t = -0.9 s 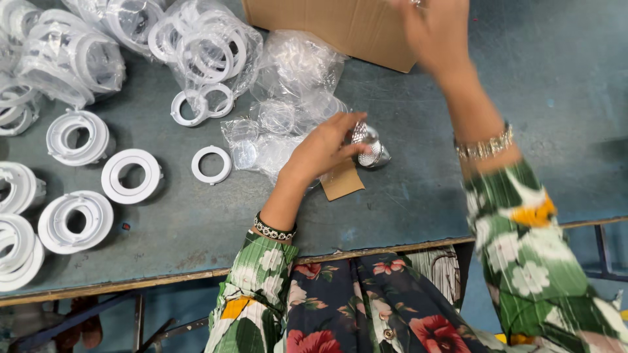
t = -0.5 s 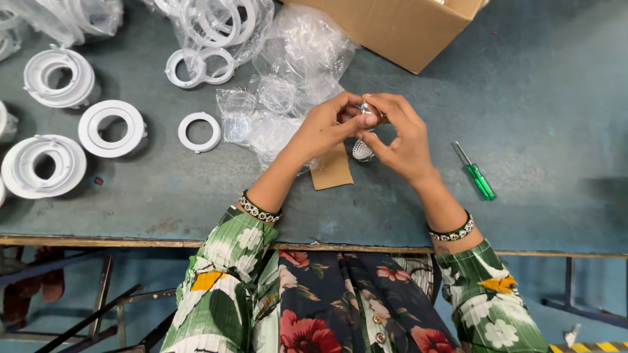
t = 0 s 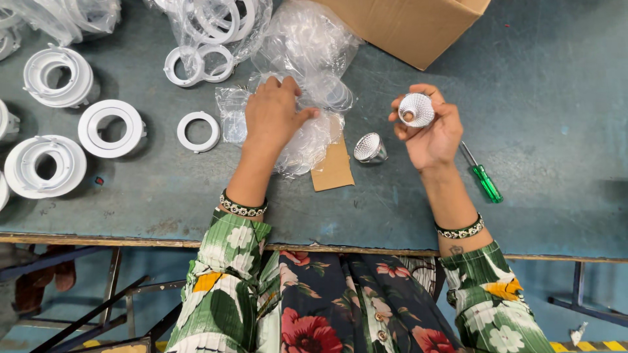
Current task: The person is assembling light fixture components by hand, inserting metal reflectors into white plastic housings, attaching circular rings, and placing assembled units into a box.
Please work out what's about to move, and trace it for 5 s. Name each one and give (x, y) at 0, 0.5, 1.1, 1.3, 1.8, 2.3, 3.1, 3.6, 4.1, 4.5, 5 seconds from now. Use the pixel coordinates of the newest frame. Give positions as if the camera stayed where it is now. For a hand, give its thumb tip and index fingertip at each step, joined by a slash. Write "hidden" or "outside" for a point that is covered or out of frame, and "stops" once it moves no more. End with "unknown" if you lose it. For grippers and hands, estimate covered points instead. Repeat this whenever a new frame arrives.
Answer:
faceted silver reflector cup: (416, 110) (397, 122) (408, 100) stops
clear round lens: (336, 96) (336, 96) (336, 94) (347, 103) (351, 111) (358, 120) (361, 125) (358, 120) (359, 118) (373, 113) (375, 113)
left hand: (316, 113)/(295, 92) (317, 110)/(304, 89) (317, 100)/(305, 73) (340, 103)/(335, 83) (351, 111)/(353, 95) (356, 119)/(357, 101) (360, 123)/(363, 101) (359, 116)/(357, 97) (360, 116)/(363, 97) (356, 108)/(363, 100) (358, 111)/(362, 110)
right hand: (437, 100)/(418, 90) (404, 98)/(390, 105) (399, 94)/(395, 88) (373, 101)/(364, 95) (380, 108)/(375, 100) (381, 116)/(375, 118) (383, 122)/(378, 126) (380, 113)/(380, 112) (382, 113)/(378, 113) (383, 109)/(378, 106) (387, 105)/(381, 105)

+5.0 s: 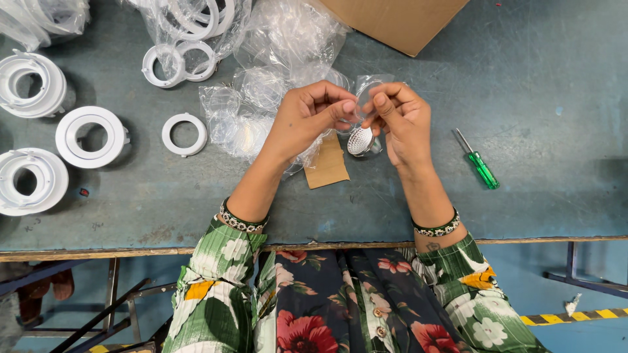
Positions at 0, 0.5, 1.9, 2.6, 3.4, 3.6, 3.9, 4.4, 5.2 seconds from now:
clear round lens: (367, 103) (363, 107) (362, 116) (347, 113) (349, 104) (351, 104) (351, 100) (347, 103) (361, 111)
left hand: (349, 103)/(353, 101) (352, 105)/(355, 108) (305, 77)/(297, 75) (340, 99)/(342, 103) (342, 93)/(341, 96) (342, 90)/(340, 92) (338, 87)/(337, 88) (333, 86)/(333, 88) (241, 46)/(236, 36)
right hand: (379, 95)/(373, 94) (371, 99)/(366, 89) (370, 96)/(366, 97) (368, 98)/(365, 95) (347, 114)/(349, 73) (356, 107)/(353, 71) (372, 93)/(354, 65) (381, 92)/(354, 74) (405, 90)/(374, 73)

